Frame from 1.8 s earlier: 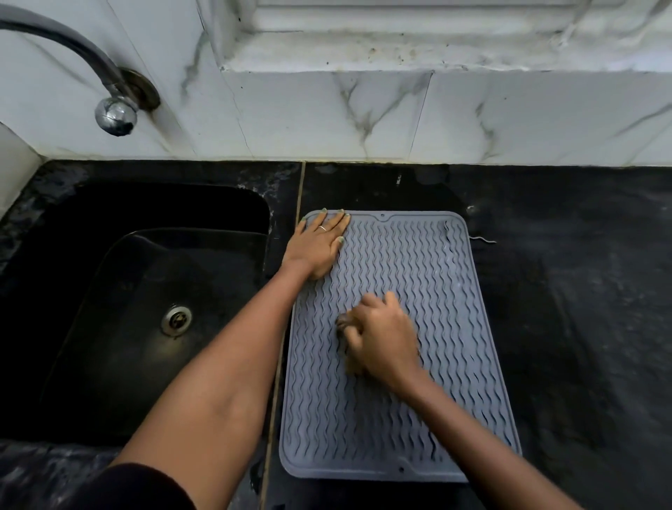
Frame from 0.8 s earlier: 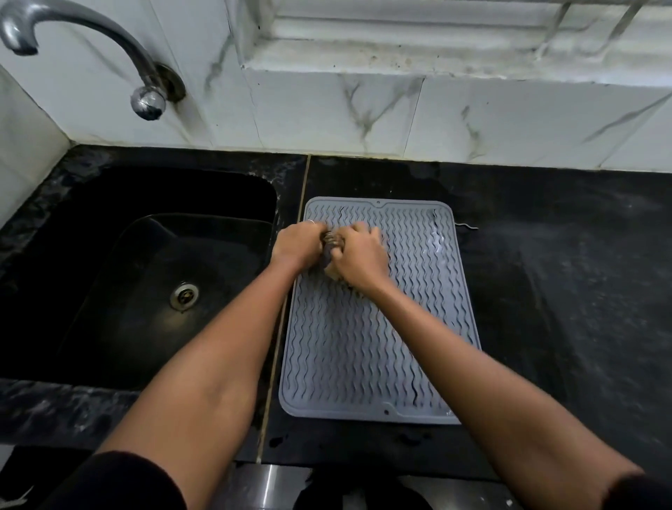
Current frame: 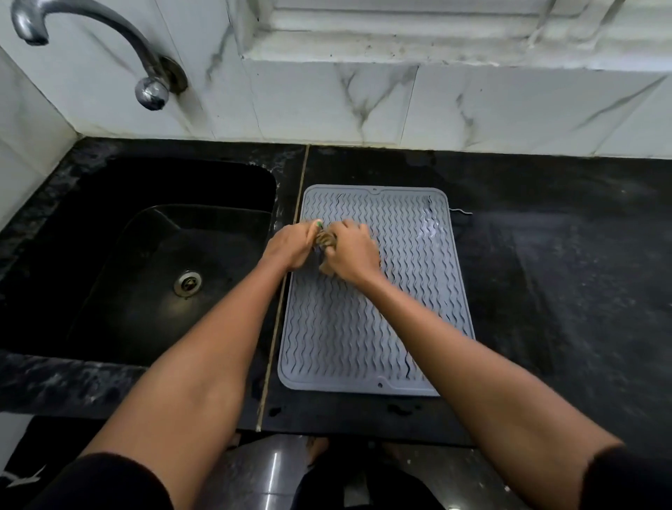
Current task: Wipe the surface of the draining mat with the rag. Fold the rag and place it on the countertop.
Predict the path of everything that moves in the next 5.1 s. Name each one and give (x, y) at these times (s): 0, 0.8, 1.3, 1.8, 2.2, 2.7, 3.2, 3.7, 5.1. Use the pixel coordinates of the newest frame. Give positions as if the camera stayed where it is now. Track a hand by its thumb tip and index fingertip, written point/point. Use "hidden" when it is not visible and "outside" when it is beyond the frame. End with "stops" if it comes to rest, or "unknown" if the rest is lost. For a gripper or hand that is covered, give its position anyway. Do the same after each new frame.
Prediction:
brown checkered rag: (328, 248) (342, 271) (315, 226) (313, 193) (321, 217) (304, 298) (309, 246) (329, 294) (373, 243)
left hand: (318, 223)/(315, 233) (304, 193)/(311, 205) (296, 192)/(303, 193) (310, 194)/(303, 187) (302, 191)/(303, 187) (306, 195)/(303, 189) (319, 200)/(319, 202) (326, 209)/(320, 204) (321, 178)/(348, 198)
right hand: (325, 247)/(329, 235) (341, 254)/(341, 250) (308, 224)/(305, 217) (315, 187)/(311, 180) (312, 208)/(314, 203) (306, 314)/(301, 287) (313, 243)/(311, 236) (334, 267)/(321, 265) (397, 215)/(391, 218)

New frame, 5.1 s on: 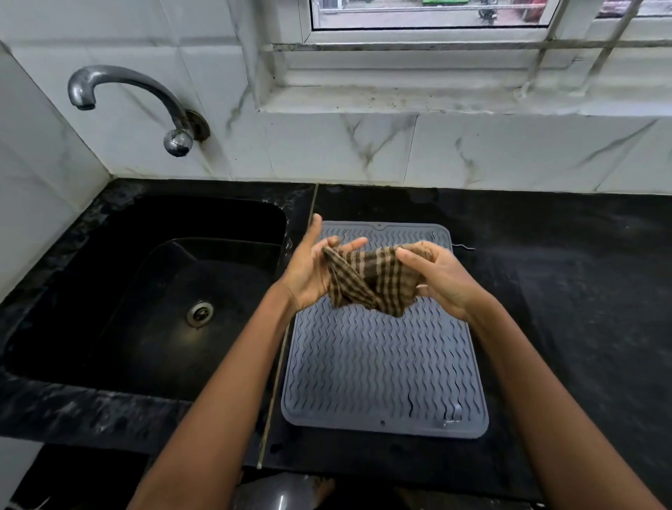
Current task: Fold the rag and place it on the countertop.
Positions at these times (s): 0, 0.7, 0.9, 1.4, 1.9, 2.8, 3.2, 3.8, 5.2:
brown checkered rag: (375, 279) (390, 291) (388, 281) (369, 288) (355, 249) (322, 373) (326, 289) (313, 376) (394, 357)
left hand: (326, 219)/(351, 235) (378, 260)/(387, 271) (373, 248)/(384, 266) (357, 256)/(360, 261) (307, 222)/(321, 231) (343, 219)/(336, 234) (333, 229)/(326, 250) (345, 242)/(336, 251) (366, 276)/(353, 260)
right hand: (396, 253)/(392, 255) (414, 233)/(407, 224) (387, 287)/(389, 256) (378, 277)/(379, 273) (355, 250)/(361, 225) (309, 382)/(304, 383) (315, 299)/(302, 276) (302, 369)/(291, 370) (404, 358)/(381, 356)

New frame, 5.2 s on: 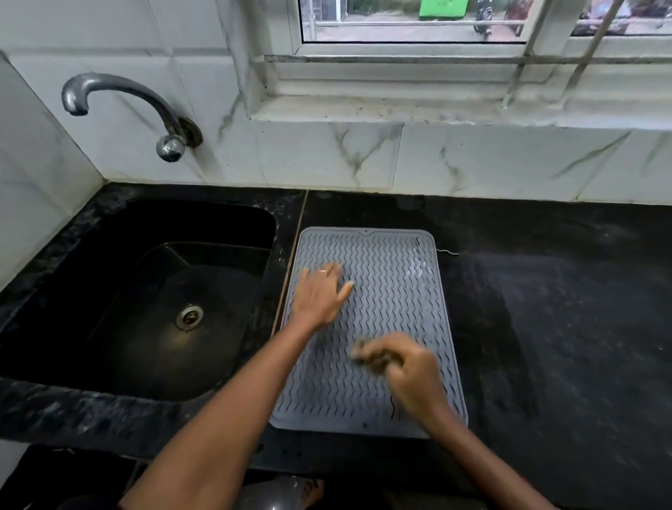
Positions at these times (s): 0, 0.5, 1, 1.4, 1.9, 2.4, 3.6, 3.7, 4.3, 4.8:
brown checkered rag: (373, 356) (412, 280) (408, 237) (410, 287) (408, 232) (427, 235) (391, 242) (395, 241) (379, 234) (389, 217)
left hand: (351, 279)/(339, 264) (414, 306)/(384, 275) (419, 307)/(391, 272) (436, 332)/(430, 308) (433, 330)/(429, 301) (397, 221)/(406, 229) (394, 187)/(397, 203) (391, 184)/(395, 202) (389, 195)/(382, 203) (373, 196)/(370, 184)
right hand: (383, 358)/(360, 355) (417, 285)/(406, 279) (423, 235)/(415, 229) (425, 291)/(408, 285) (419, 227)/(410, 225) (420, 230)/(412, 215) (384, 181)/(391, 175) (389, 181)/(397, 178) (406, 212)/(413, 201) (416, 217)/(425, 202)

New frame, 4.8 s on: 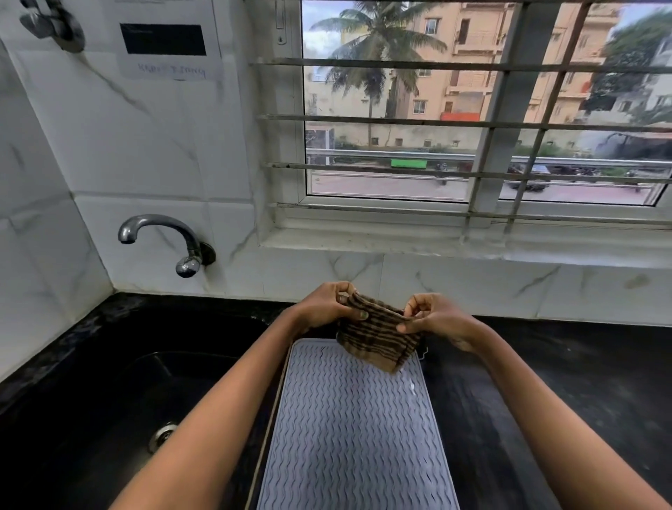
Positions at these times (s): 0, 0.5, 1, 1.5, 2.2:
brown checkered rag: (377, 332) (445, 420) outside outside outside
left hand: (363, 315)/(360, 305) (419, 384)/(419, 374) outside outside outside
right hand: (399, 332)/(405, 320) (482, 403)/(469, 388) outside outside outside

